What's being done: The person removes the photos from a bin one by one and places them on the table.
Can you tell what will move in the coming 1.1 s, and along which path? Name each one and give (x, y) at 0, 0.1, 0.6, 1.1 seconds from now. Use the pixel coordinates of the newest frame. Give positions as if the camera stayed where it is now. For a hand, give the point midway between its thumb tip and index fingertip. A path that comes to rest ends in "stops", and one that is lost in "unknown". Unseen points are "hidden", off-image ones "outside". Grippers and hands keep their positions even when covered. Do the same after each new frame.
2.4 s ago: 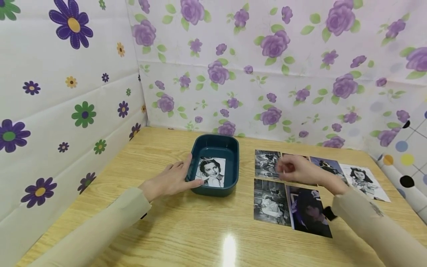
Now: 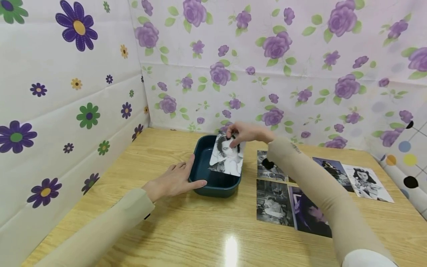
black-and-white portrait photo of a woman: (228, 154) (232, 153) (310, 181) (363, 218)
right hand: (227, 143) (232, 142) (304, 167) (352, 197)

